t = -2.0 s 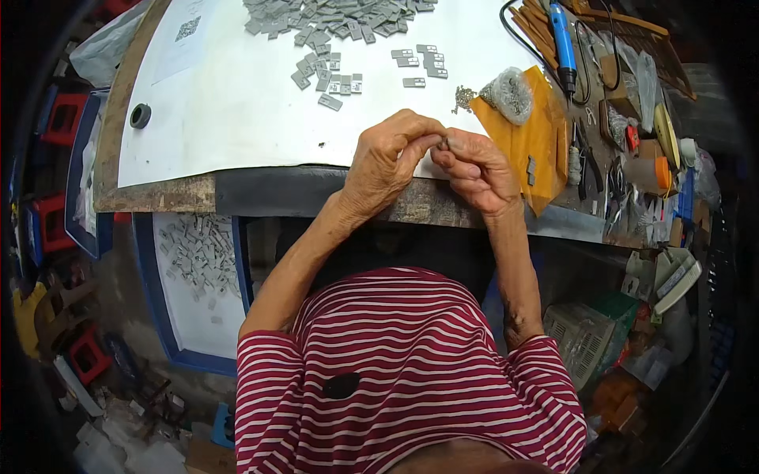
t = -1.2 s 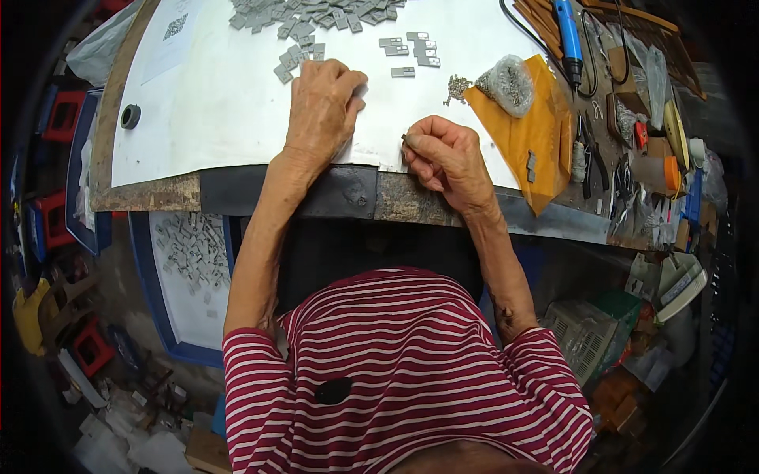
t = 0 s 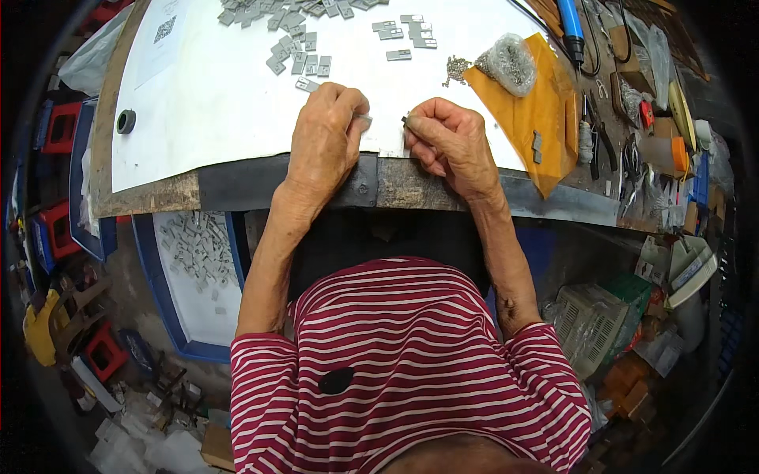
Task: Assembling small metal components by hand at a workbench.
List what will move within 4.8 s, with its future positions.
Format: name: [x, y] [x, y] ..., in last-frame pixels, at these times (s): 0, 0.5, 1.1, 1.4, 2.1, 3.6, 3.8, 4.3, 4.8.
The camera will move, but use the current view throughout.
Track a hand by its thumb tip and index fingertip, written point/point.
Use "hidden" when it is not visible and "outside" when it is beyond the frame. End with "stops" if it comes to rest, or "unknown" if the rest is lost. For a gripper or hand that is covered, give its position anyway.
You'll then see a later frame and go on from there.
gray rectangular slotted plate: [364, 122] [411, 116] [420, 114] [417, 111] [416, 111] [413, 91] [399, 74] [402, 71] [404, 51]
tiny metal clip: [404, 120] [424, 114] [437, 103] [428, 114] [425, 115] [419, 92] [404, 74] hidden hidden
left hand: [364, 121]/[363, 109] [408, 111]/[420, 106] [418, 111]/[423, 103] [410, 107]/[409, 101] [416, 111]/[410, 104] [410, 101]/[403, 83] [397, 81]/[389, 69] [398, 78]/[392, 67] [396, 59]/[390, 54]
right hand: [413, 120]/[410, 126] [432, 113]/[431, 122] [445, 103]/[440, 112] [436, 115]/[434, 123] [434, 115]/[433, 122] [435, 116]/[431, 107] [440, 124]/[439, 111] [490, 150]/[488, 136] [549, 144]/[548, 141]

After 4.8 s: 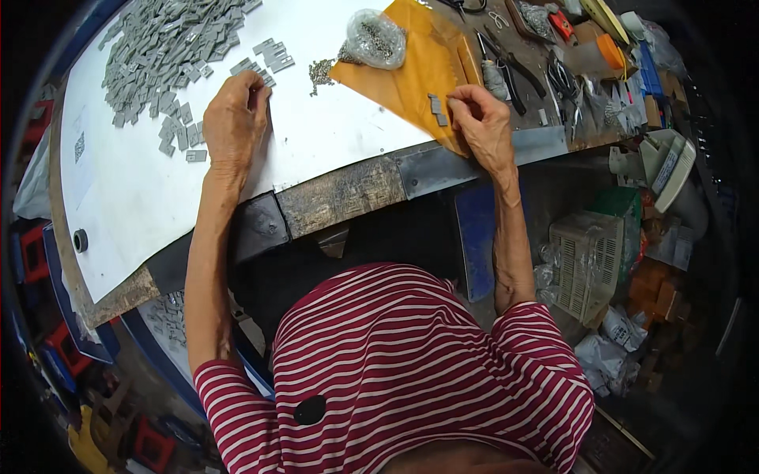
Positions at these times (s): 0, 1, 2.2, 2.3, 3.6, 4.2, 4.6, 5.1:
gray rectangular slotted plate: [196, 155] [198, 155] [212, 152] [211, 154] [225, 158] [252, 135] [275, 124] [285, 125]
tiny metal clip: hidden hidden [432, 94] [427, 95] [295, 121] [293, 122] [300, 113] [297, 116]
left hand: [265, 91]/[258, 89] [185, 165]/[184, 153] [208, 164]/[205, 155] [208, 165]/[205, 156] [227, 168]/[220, 152] [248, 142]/[248, 134] [271, 125]/[274, 120] [272, 130]/[284, 119]
right hand: [453, 99]/[451, 97] [443, 96]/[442, 90] [438, 92]/[438, 97] [433, 93]/[432, 98] [306, 115]/[303, 115] [301, 117]/[299, 116] [308, 110]/[305, 109] [306, 111]/[301, 109]

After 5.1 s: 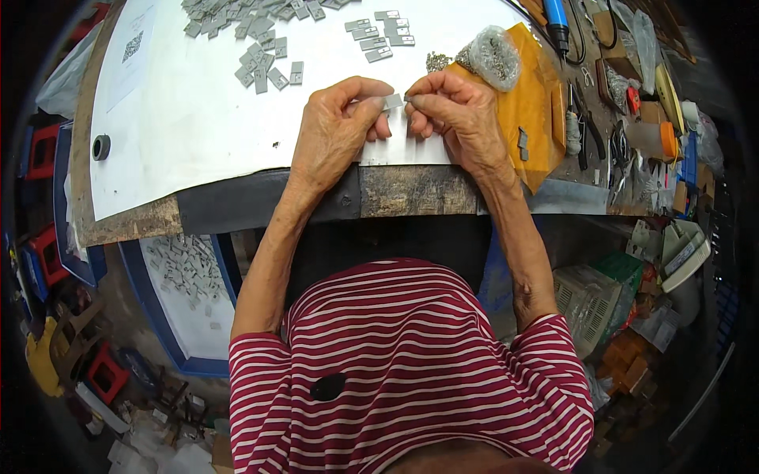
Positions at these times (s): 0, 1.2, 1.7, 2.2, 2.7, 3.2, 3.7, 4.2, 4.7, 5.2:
gray rectangular slotted plate: [391, 102] [389, 109] [381, 109] [368, 109] [388, 114] [390, 120] [393, 120] [393, 121] [398, 118] [398, 113]
tiny metal clip: [407, 98] [404, 110] [396, 124] [408, 117] [408, 114] [396, 119] [398, 118] [398, 118] [403, 116] [406, 112]
left hand: [379, 101]/[391, 95] [377, 104]/[398, 94] [388, 115]/[395, 85] [380, 119]/[372, 92] [384, 121]/[393, 103] [380, 120]/[390, 114] [387, 118]/[397, 112] [387, 116]/[395, 114] [391, 114]/[400, 111] [398, 123]/[398, 103]
right hand: [419, 97]/[411, 92] [414, 110]/[408, 101] [407, 125]/[400, 114] [419, 115]/[412, 104] [419, 111]/[413, 102] [406, 121]/[402, 114] [405, 119]/[403, 112] [405, 117]/[402, 114] [410, 113]/[407, 111] [419, 105]/[414, 102]

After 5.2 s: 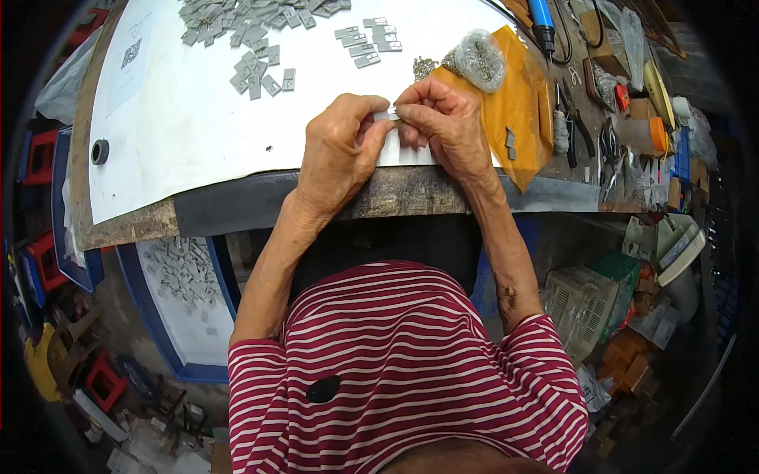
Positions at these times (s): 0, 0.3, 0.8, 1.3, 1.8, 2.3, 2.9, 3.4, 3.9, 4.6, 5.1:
gray rectangular slotted plate: [385, 116] [387, 113] [386, 112] [387, 113] [385, 105] [384, 100] [368, 80] stops
tiny metal clip: [393, 115] [393, 111] [393, 111] [393, 112] [392, 104] [389, 99] [373, 79] [376, 82] hidden hidden hidden
left hand: [386, 126]/[384, 107] [383, 123]/[381, 107] [383, 123]/[382, 105] [385, 124]/[381, 107] [382, 115]/[380, 100] [381, 109]/[376, 95] [365, 88]/[362, 74] [366, 87]/[364, 74] [367, 88]/[366, 73] [289, 81]/[286, 68] [291, 84]/[289, 74]
right hand: [405, 108]/[401, 105] [407, 104]/[397, 104] [408, 103]/[399, 104] [406, 104]/[398, 104] [405, 101]/[396, 98] [406, 101]/[396, 96] [411, 107]/[407, 102] [391, 110]/[396, 101] [387, 109]/[395, 102] [393, 112]/[396, 109] [399, 110]/[399, 109]

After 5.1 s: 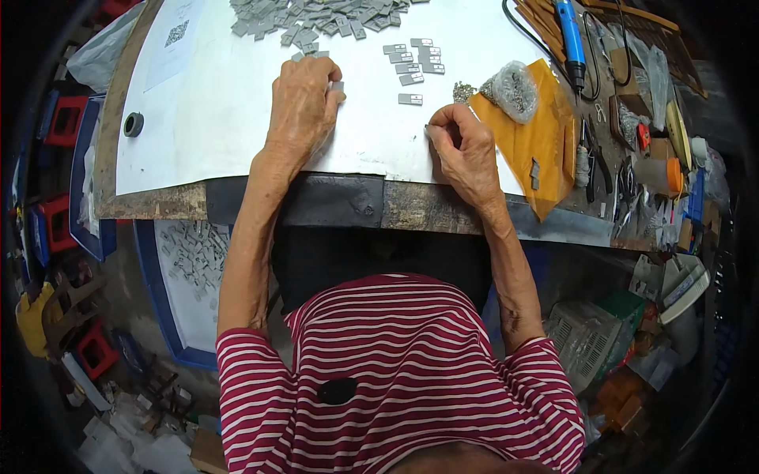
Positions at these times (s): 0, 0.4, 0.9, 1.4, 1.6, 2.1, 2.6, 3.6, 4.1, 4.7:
gray rectangular slotted plate: [337, 89] [375, 106] [419, 127] [421, 129] [421, 129] [421, 131] [417, 131] [381, 83] stops
tiny metal clip: [428, 128] [431, 124] [428, 127] [425, 128] [424, 127] [426, 130] [423, 130] [388, 83] hidden hidden
left hand: [336, 90]/[336, 80] [370, 100]/[370, 91] [410, 120]/[410, 110] [415, 126]/[416, 118] unknown
right hand: [436, 130]/[436, 129] [438, 128]/[436, 120] [436, 130]/[438, 120] [434, 130]/[435, 123] [434, 130]/[431, 123] [434, 128]/[430, 127] [435, 128]/[427, 123] [440, 125]/[429, 119] [448, 129]/[436, 121] [497, 144]/[486, 134]

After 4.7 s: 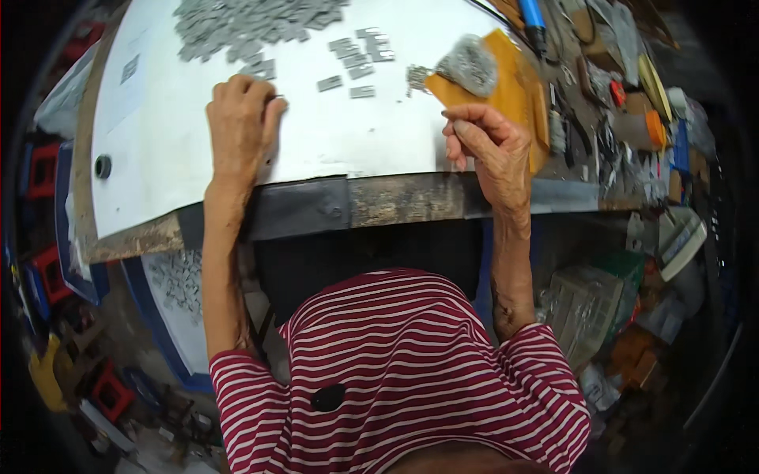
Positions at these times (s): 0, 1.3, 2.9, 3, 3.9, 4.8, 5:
gray rectangular slotted plate: [277, 100] [311, 116] [340, 120] [341, 122] [361, 131] [368, 133] [370, 137]
tiny metal clip: hidden hidden [450, 128] [444, 128] [381, 121] [379, 133] [379, 136]
left hand: [281, 102]/[272, 95] [299, 123]/[300, 110] [326, 126]/[323, 110] [332, 130]/[328, 113] [356, 137]/[361, 121] [359, 138]/[363, 132] [358, 139]/[363, 135]
right hand: [460, 124]/[448, 115] [509, 135]/[513, 132] [461, 129]/[454, 124] [456, 129]/[448, 123] [393, 125]/[384, 117] [387, 133]/[385, 125] [386, 136]/[385, 127]

